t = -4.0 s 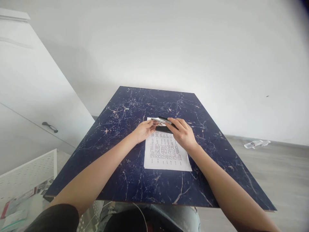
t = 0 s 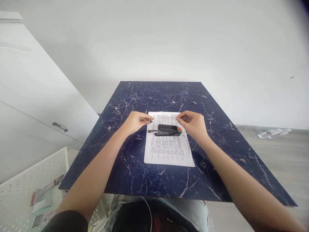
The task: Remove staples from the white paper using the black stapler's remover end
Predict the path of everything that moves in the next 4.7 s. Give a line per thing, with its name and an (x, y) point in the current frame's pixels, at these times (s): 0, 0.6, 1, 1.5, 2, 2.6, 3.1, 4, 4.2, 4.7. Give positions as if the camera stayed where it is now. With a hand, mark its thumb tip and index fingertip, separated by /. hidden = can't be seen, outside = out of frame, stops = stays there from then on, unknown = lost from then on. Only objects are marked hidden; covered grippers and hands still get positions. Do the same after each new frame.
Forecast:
black stapler with orange button: (168, 131) (167, 130) (167, 130) (167, 130) (167, 130) (167, 130) (166, 130) (180, 128) (168, 131) (195, 118)
white printed paper sheets: (168, 140) (168, 140) (168, 140) (168, 140) (168, 140) (168, 140) (168, 140) (168, 140) (166, 138) (161, 131)
left hand: (150, 123)/(154, 119) (155, 134)/(158, 130) (156, 134)/(157, 130) (155, 134)/(158, 130) (155, 134)/(158, 130) (154, 130)/(159, 126) (156, 123)/(156, 121) (157, 123)/(153, 118) (154, 123)/(152, 118) (147, 119)/(154, 117)
right hand: (178, 118)/(177, 119) (176, 123)/(174, 124) (176, 123)/(174, 124) (175, 123)/(174, 124) (175, 123)/(173, 125) (173, 136)/(168, 128) (166, 137)/(162, 124) (181, 130)/(181, 129) (170, 133)/(165, 128) (193, 120)/(191, 115)

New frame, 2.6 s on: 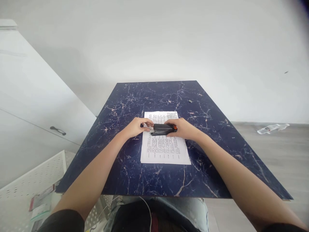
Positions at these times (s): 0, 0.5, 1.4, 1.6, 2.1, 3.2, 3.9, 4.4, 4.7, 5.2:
black stapler with orange button: (163, 130) (162, 130) (175, 127) (163, 131) (190, 117) (186, 121) (184, 120) (182, 120) (182, 120) (198, 120)
white printed paper sheets: (164, 140) (164, 140) (164, 140) (162, 137) (156, 130) (158, 129) (163, 131) stops
left hand: (150, 130)/(154, 126) (152, 123)/(152, 121) (153, 123)/(150, 119) (151, 123)/(149, 119) (143, 119)/(149, 118) (148, 119)/(151, 114) (154, 122)/(156, 117) stops
right hand: (169, 135)/(164, 128) (162, 136)/(158, 124) (176, 129)/(177, 128) (166, 132)/(161, 128) (188, 119)/(186, 114) (182, 111)/(184, 121) (182, 110)/(182, 119) (181, 111)/(182, 120) (181, 111)/(182, 121) (177, 116)/(180, 123)

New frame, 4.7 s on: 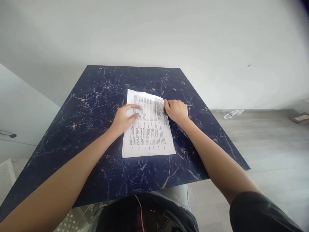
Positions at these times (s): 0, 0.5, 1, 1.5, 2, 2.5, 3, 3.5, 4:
black stapler with orange button: (166, 110) (182, 109) (173, 110) (138, 128) (152, 127) (184, 124) (82, 139) stops
white printed paper sheets: (147, 124) (147, 124) (145, 126) (144, 129) (157, 128) (185, 126) (186, 128) (171, 131) (111, 138)
small strip of staples: (174, 90) (174, 90) (174, 90) (174, 90) (174, 90) (174, 90) (174, 90) (151, 91) hidden
left hand: (138, 114)/(140, 109) (138, 114)/(140, 109) (134, 116)/(137, 111) (121, 106)/(124, 105) (119, 106)/(122, 105) (119, 105)/(122, 105) (117, 101)/(122, 105) (78, 95)/(79, 97) (13, 107)/(14, 111)
right hand: (166, 100)/(166, 111) (162, 105)/(164, 113) (177, 95)/(175, 105) (137, 111)/(142, 123) (149, 134)/(150, 127) (183, 122)/(176, 114) (170, 100)/(168, 91) (154, 100)/(156, 91) (93, 107)/(97, 96)

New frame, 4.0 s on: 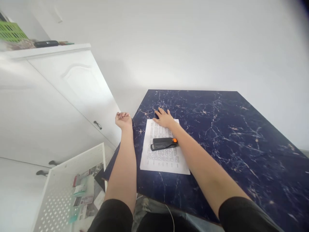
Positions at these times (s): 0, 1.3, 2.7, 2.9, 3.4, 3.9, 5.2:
white printed paper sheets: (164, 147) (153, 144) (153, 144) (153, 144) (153, 144) (153, 144) (170, 144)
left hand: (119, 113)/(119, 115) (124, 108)/(127, 117) (124, 109)/(127, 118) (126, 110)/(128, 118) (126, 109)/(128, 118) (125, 108)/(129, 117) (142, 107)/(141, 116)
right hand: (154, 119)/(156, 111) (152, 111)/(153, 114) (162, 101)/(170, 109) (220, 185)/(199, 178) unknown

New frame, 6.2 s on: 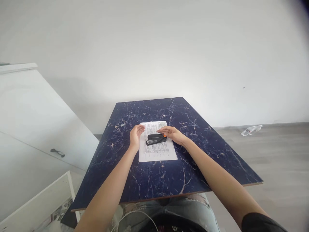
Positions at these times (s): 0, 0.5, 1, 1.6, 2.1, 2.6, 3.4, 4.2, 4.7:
black stapler with orange button: (156, 139) (156, 139) (159, 131) (158, 129) (156, 141) stops
left hand: (138, 126)/(142, 127) (137, 124)/(144, 126) (138, 125)/(143, 125) (145, 129)/(146, 126) (140, 126)/(140, 124) (154, 135)/(158, 131) (125, 125)/(127, 126) (126, 130)/(126, 127) (127, 130)/(129, 128)
right hand: (163, 135)/(160, 132) (163, 135)/(160, 134) (162, 134)/(158, 131) (163, 132)/(158, 131) (158, 145)/(157, 139) (155, 138)/(159, 136) (184, 117)/(184, 118) (183, 119)/(180, 119) (179, 126)/(176, 125)

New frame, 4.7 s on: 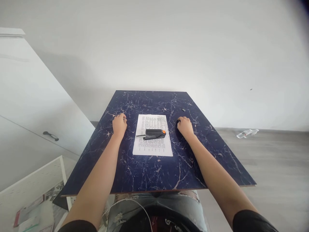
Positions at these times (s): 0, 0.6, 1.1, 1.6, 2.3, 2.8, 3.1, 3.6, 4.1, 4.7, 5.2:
black stapler with orange button: (154, 134) (154, 134) (159, 131) (160, 130) stops
left hand: (125, 120)/(127, 118) (136, 117)/(136, 116) (144, 119)/(143, 119) (147, 122)/(147, 123) (151, 128)/(152, 127) (151, 130)/(152, 128) (151, 130)/(152, 129) (150, 131)/(152, 130) (143, 131)/(148, 130) (144, 130)/(147, 128) (146, 129)/(146, 129)
right hand: (179, 122)/(177, 120) (157, 140)/(153, 131) (162, 135)/(158, 127) (161, 132)/(163, 127) stops

